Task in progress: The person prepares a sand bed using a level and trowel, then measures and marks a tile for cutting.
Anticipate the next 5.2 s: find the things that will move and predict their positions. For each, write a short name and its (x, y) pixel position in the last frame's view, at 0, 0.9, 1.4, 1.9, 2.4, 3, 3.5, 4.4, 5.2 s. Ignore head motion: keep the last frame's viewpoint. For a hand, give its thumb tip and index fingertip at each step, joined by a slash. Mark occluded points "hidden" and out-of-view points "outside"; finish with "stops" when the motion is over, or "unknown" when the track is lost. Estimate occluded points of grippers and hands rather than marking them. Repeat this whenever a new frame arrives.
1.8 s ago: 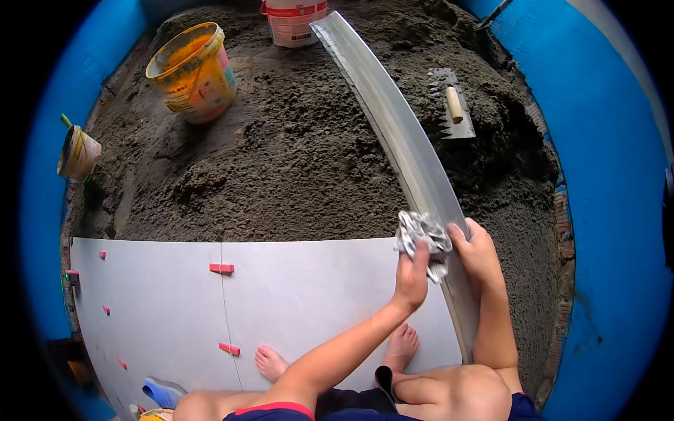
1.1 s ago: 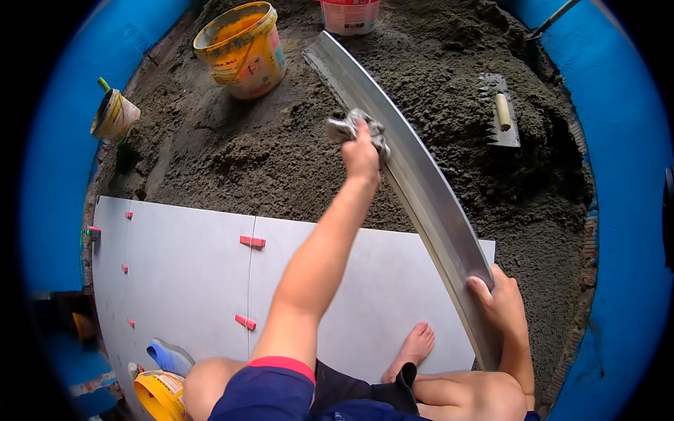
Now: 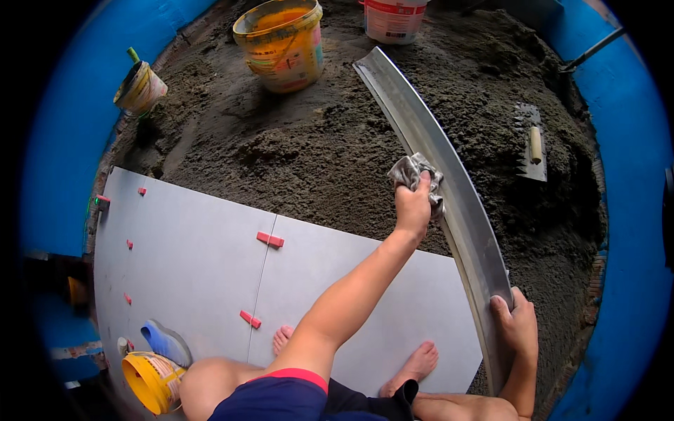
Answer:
long aluminum screed straightedge: (451, 189) (413, 202) (407, 198) (423, 216) (466, 182) (439, 200) (483, 186) (508, 223) (524, 235)
gray-white wiping rag: (416, 176) (311, 111) (296, 102) (243, 111) (410, 186) (362, 134) (286, 82) (374, 166) (381, 239)
left hand: (427, 173)/(427, 174) (324, 111)/(324, 113) (309, 99)/(299, 102) (245, 106)/(245, 108) (415, 185)/(419, 176) (368, 130)/(369, 131) (294, 82)/(272, 81) (375, 179)/(388, 172) (363, 274)/(380, 269)
right hand: (497, 296)/(505, 299) (491, 336)/(501, 334) (488, 335)/(501, 334) (499, 350)/(507, 349) (507, 287)/(508, 291) (492, 313)/(499, 313) (506, 333)/(502, 353) (512, 334)/(498, 348) (514, 335)/(501, 346)

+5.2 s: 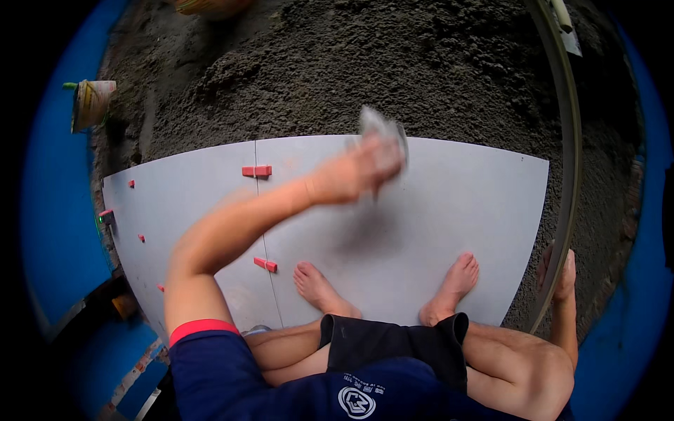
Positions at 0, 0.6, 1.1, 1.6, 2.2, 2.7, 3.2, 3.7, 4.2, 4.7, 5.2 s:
long aluminum screed straightedge: (569, 121) (575, 144) (611, 233) (629, 208) (599, 212) (607, 246) (609, 268) (610, 269) (606, 277) (590, 270) (473, 48)
gray-white wiping rag: (384, 135) (381, 64) (394, 314) (452, 88) (476, 133) (473, 245) (523, 232) (541, 165) (440, 278) (447, 25) (173, 222)
left hand: (371, 182)/(391, 172) (382, 96)/(398, 91) (370, 325)/(375, 323) (436, 118)/(459, 120) (456, 170)/(473, 166) (446, 260)/(460, 261) (500, 263)/(510, 262) (524, 186)/(541, 186) (422, 303)/(434, 301) (442, 53)/(463, 47) (176, 228)/(174, 213)
right hand: (565, 255)/(549, 264) (562, 268)/(544, 277) (549, 327)/(540, 325) (579, 301)/(557, 301) (574, 300)/(554, 302) (563, 325)/(548, 324) (563, 335)/(549, 333) (561, 337)/(547, 333) (563, 333)/(549, 329) (556, 315)/(550, 306) (562, 275)/(561, 252)

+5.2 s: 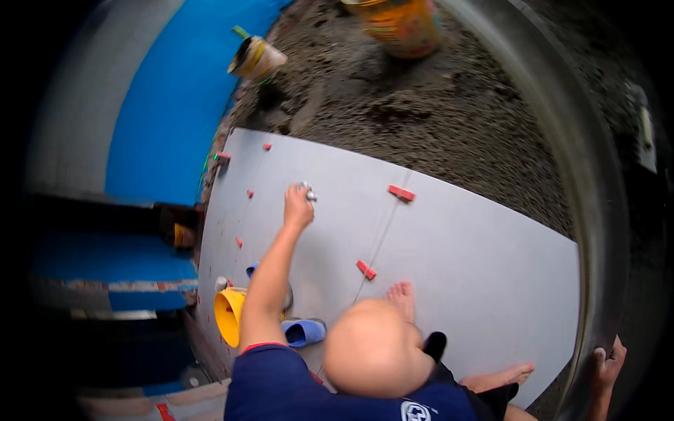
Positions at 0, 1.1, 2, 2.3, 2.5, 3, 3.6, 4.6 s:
long aluminum screed straightedge: (584, 158) (415, 245) (466, 303) stops
left hand: (307, 199)/(312, 187) (427, 214)/(438, 194) (436, 319)/(434, 316) (544, 294)/(540, 278) (551, 312)/(558, 275) (516, 416)/(537, 397) (444, 417)/outside outside
right hand: (598, 350)/(601, 339) (423, 237)/(426, 238) outside/(448, 419) (477, 399)/(501, 399) outside outside outside outside

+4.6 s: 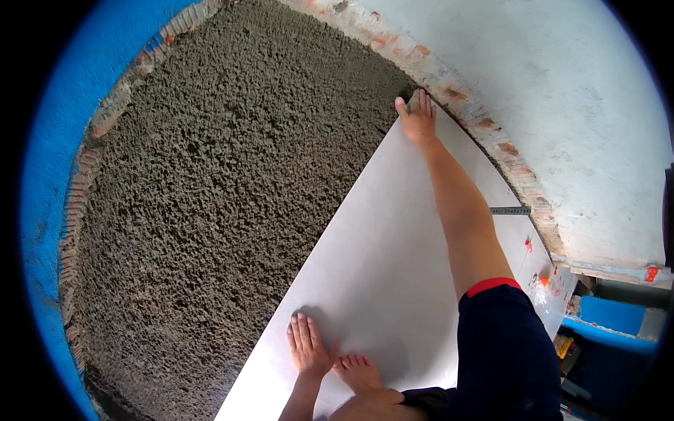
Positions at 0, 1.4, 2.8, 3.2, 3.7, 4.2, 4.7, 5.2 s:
left hand: (335, 338)/(307, 318) (326, 342)/(304, 322) outside outside/(315, 412) outside outside outside outside
right hand: (395, 103)/(417, 92) (454, 229)/(473, 216) (268, 410)/(248, 405) (300, 377)/(296, 372) (287, 388)/(297, 379) outside/(255, 417) (212, 413)/(212, 405) (283, 402)/(282, 390)

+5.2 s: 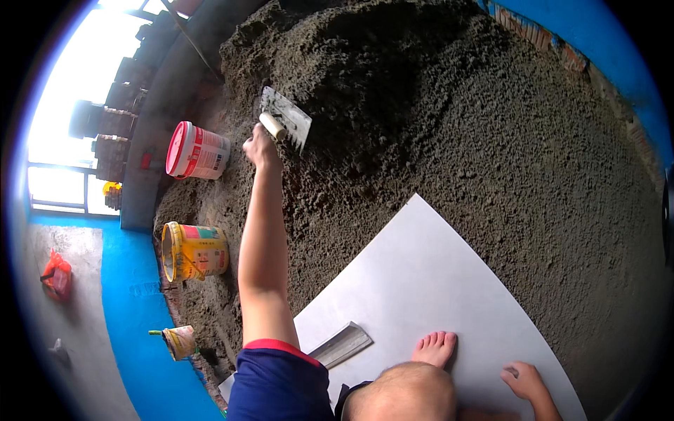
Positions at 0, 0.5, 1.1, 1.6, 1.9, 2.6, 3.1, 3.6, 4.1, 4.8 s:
notched trowel with wooden handle: (282, 120) (235, 101) (626, 183) (615, 389) (601, 411) (596, 411) (594, 411) (594, 407) (589, 391) (569, 354)
left hand: (260, 129)/(262, 135) (261, 111)/(248, 102) (622, 179)/(609, 175) unknown
right hand: (503, 375)/(507, 369) (548, 387)/(552, 384) outside outside outside outside outside outside outside outside

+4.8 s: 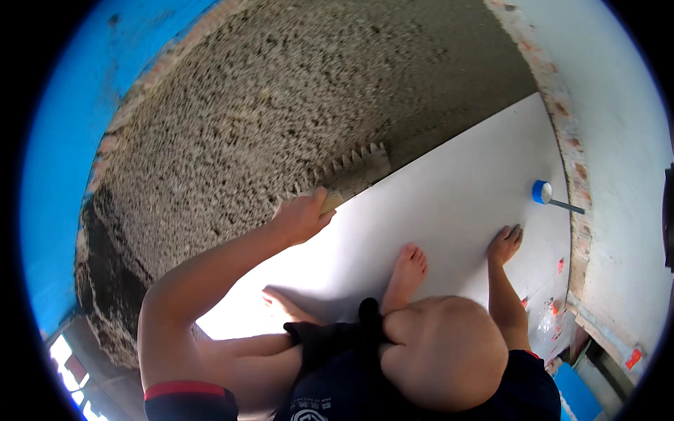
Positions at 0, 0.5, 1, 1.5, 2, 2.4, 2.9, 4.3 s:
notched trowel with wooden handle: (335, 187) (265, 233) (224, 264) (209, 276) (208, 279) (197, 288) (175, 276) (210, 275)
left hand: (333, 215)/(319, 200) (259, 260)/(250, 246) (214, 289)/(209, 271) (203, 294)/(201, 288) (197, 292)/(199, 292) (186, 300)/(188, 300) (168, 295)/(169, 292) (201, 293)/(203, 290)
right hand: (508, 227)/(520, 225) (504, 231)/(515, 232) (300, 369)/(301, 349) (270, 395)/(271, 378) (318, 374)/(321, 355) (309, 372)/(313, 352) (292, 371)/(295, 351) (295, 364)/(299, 340)

